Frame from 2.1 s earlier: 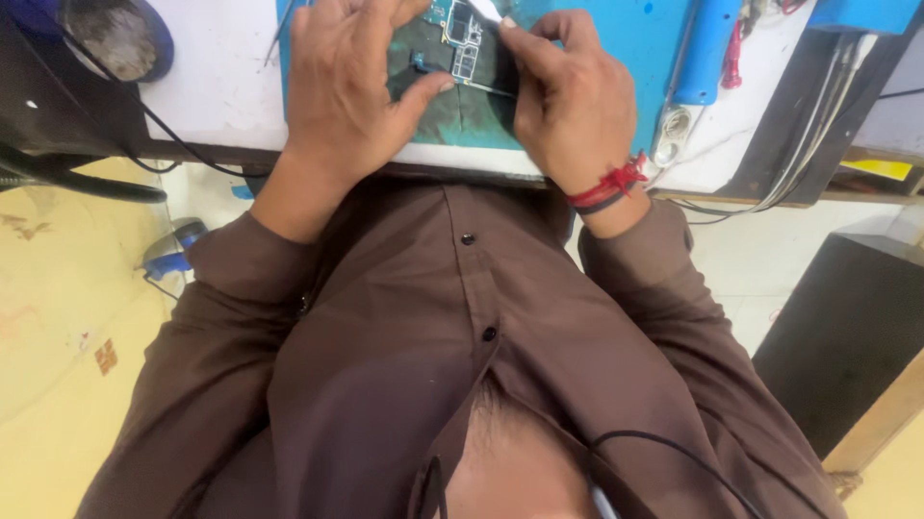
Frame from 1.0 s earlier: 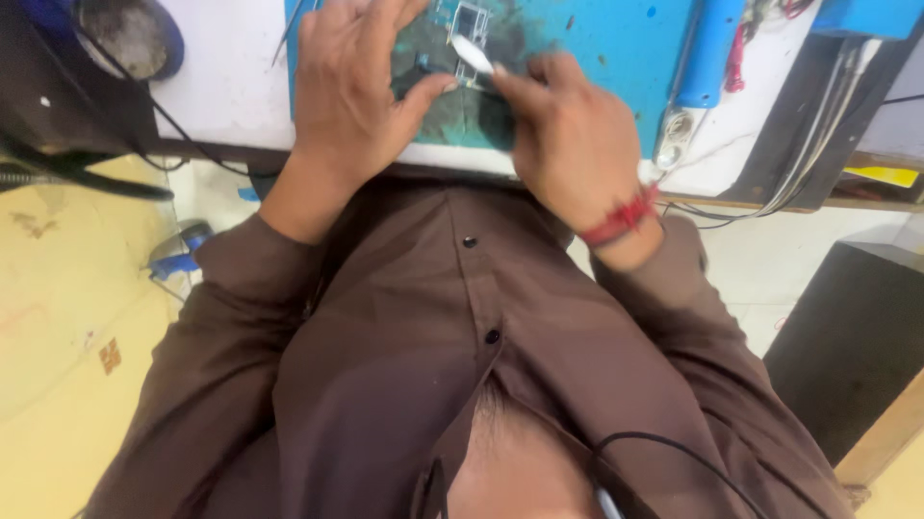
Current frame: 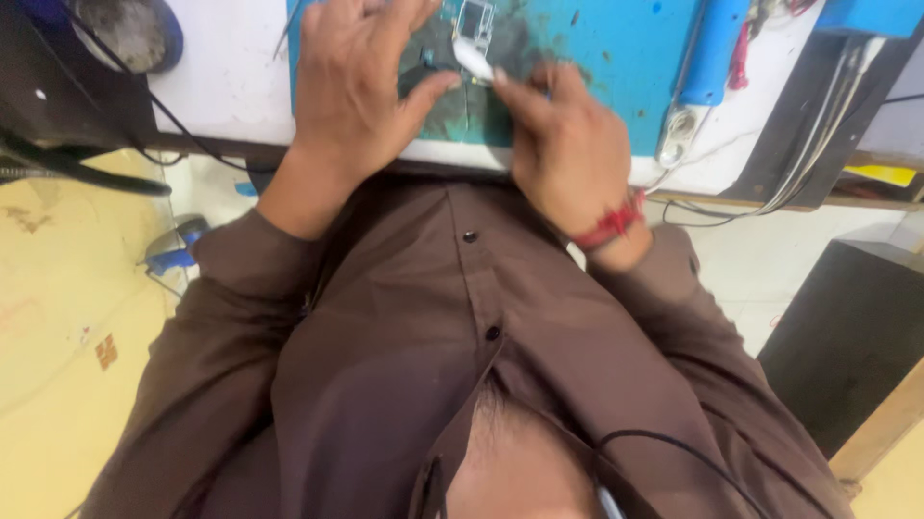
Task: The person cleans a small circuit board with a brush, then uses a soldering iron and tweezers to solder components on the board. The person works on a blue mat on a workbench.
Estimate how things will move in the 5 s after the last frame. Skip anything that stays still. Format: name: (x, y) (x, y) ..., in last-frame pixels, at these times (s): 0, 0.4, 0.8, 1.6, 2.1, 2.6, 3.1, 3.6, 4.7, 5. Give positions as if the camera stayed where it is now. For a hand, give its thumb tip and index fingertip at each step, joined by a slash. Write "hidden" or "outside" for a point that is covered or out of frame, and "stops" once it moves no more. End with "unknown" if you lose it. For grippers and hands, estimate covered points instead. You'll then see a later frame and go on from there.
white toothbrush: (478, 62) (488, 88) (494, 66) (487, 18) (491, 21) (488, 37) (480, 29) (467, 20) (484, 1) (476, 4)
right hand: (526, 116)/(497, 81) (530, 115)/(497, 74) (529, 93)/(500, 57) (531, 77)/(502, 41) (537, 86)/(505, 44) (536, 88)/(504, 51) (526, 94)/(498, 52) (520, 83)/(491, 41) (552, 50)/(516, 30) (554, 48)/(521, 32)

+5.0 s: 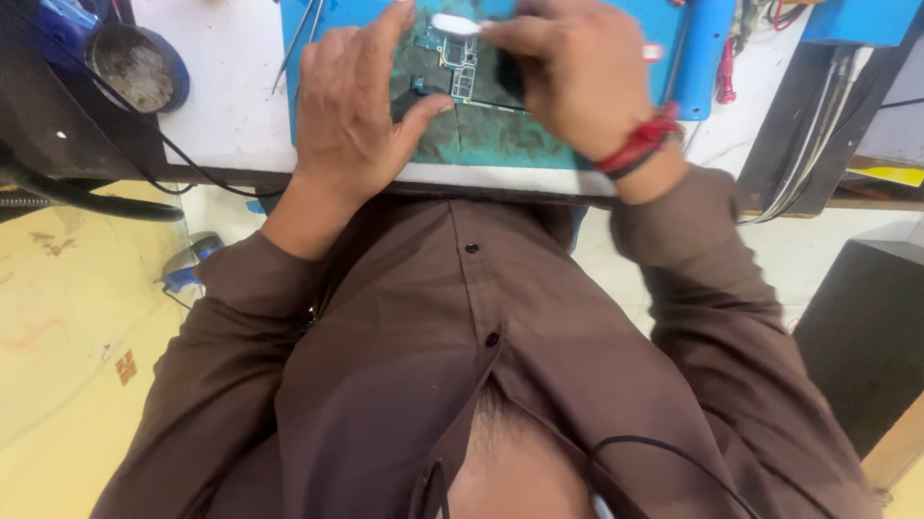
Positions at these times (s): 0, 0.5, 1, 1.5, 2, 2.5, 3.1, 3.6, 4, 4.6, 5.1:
white toothbrush: (462, 26) (475, 41) (460, 58) (479, 50) (468, 48) (461, 43) (477, 54) (443, 40) (470, 50) (488, 79) (460, 77)
right hand: (540, 63)/(506, 50) (530, 69)/(489, 49) (521, 89)/(488, 70) (534, 81)/(503, 62) (526, 96)/(491, 71) (523, 87)/(488, 61) (519, 74)/(485, 49) (504, 76)/(470, 55) (512, 77)/(481, 56) (530, 98)/(499, 82) (510, 107)/(472, 79)

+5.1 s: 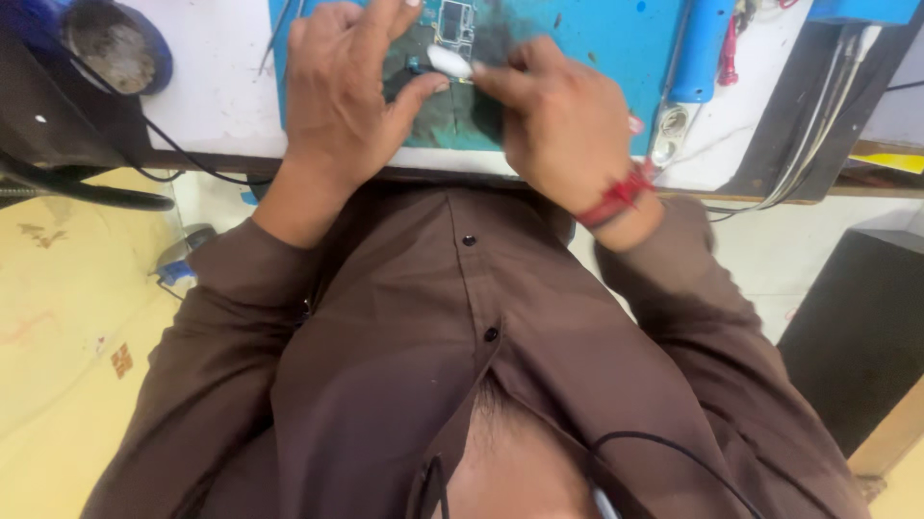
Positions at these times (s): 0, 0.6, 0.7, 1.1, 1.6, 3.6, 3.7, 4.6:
white toothbrush: (455, 63) (460, 71) (466, 85) (465, 32) (460, 59) (728, 9) stops
right hand: (507, 96)/(467, 67) (516, 100)/(477, 69) (515, 101)/(476, 71) (525, 86)/(491, 52) (520, 104)/(483, 76) (544, 97)/(560, 70) (519, 124)/(534, 99) (562, 74)/(564, 67)

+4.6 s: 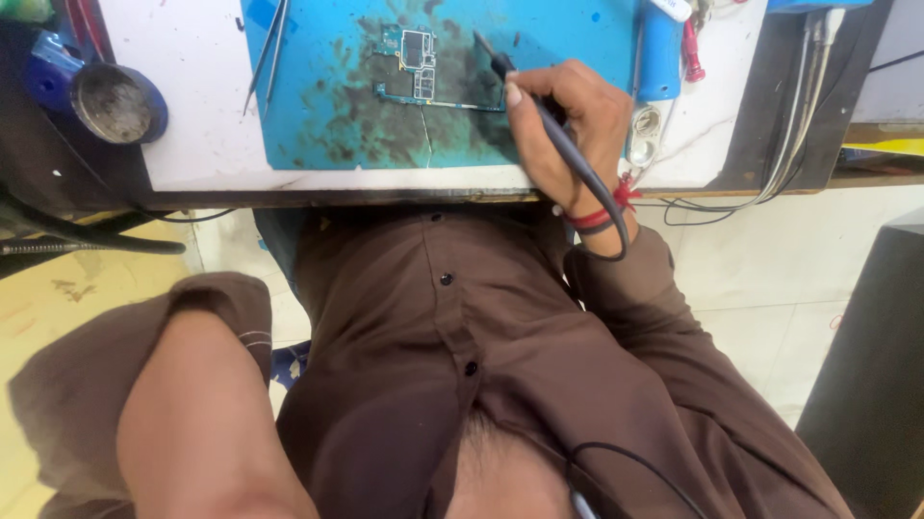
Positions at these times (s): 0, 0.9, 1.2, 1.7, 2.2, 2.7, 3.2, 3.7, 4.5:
gray corded soldering iron: (549, 127) (556, 132) (548, 113) (541, 110) (546, 113) (545, 110) stops
left hand: (423, 328)/(444, 260) (415, 283)/(396, 232) (426, 260)/(400, 217) (439, 116)/(396, 75) (437, 113)/(395, 32) stops

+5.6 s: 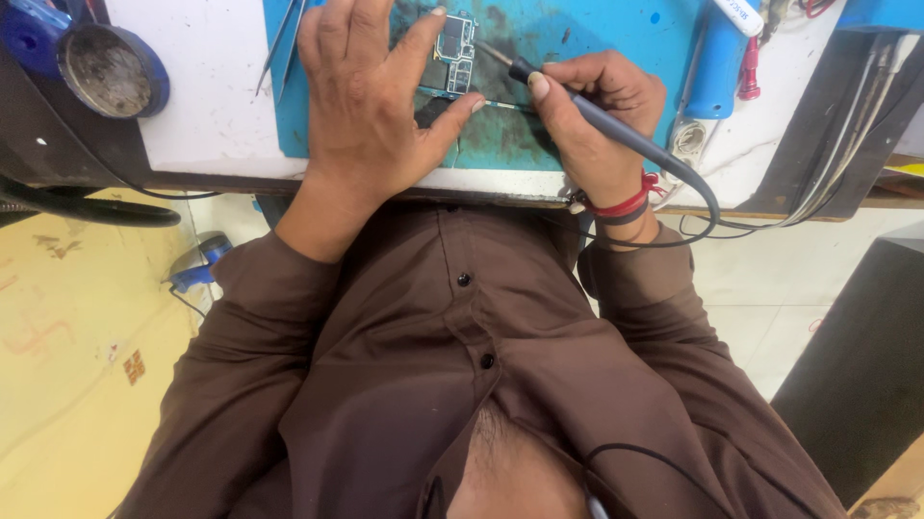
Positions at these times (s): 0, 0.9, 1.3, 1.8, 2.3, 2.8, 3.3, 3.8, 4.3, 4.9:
gray corded soldering iron: (583, 108) (584, 104) (584, 103) (584, 102) (585, 109) (585, 109) (585, 108) (582, 102) (586, 112) (589, 135)
right hand: (542, 77)/(549, 76) (540, 75)/(549, 71) (542, 75)/(551, 67) (541, 76)/(551, 69) (544, 78)/(551, 74) (544, 80)/(553, 79) (543, 80)/(551, 79) (540, 78)/(550, 73) (544, 79)/(554, 77) (540, 100)/(551, 94)

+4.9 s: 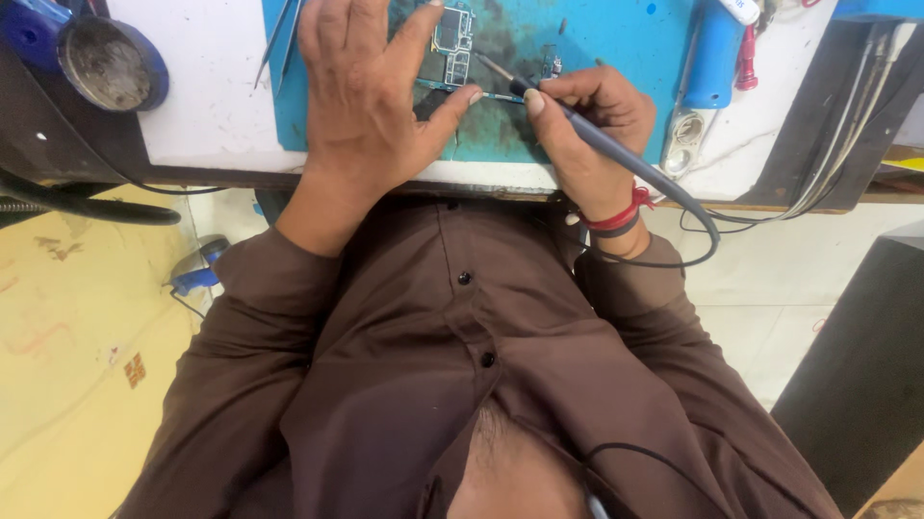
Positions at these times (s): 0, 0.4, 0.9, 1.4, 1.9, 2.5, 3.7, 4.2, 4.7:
left hand: (463, 93)/(431, 1) (463, 93)/(432, 1) (462, 94)/(431, 3) (462, 94)/(431, 4) (461, 96)/(430, 6) (462, 95)/(432, 5) (462, 95)/(431, 6) (454, 92)/(448, 9) (452, 87)/(452, 33)

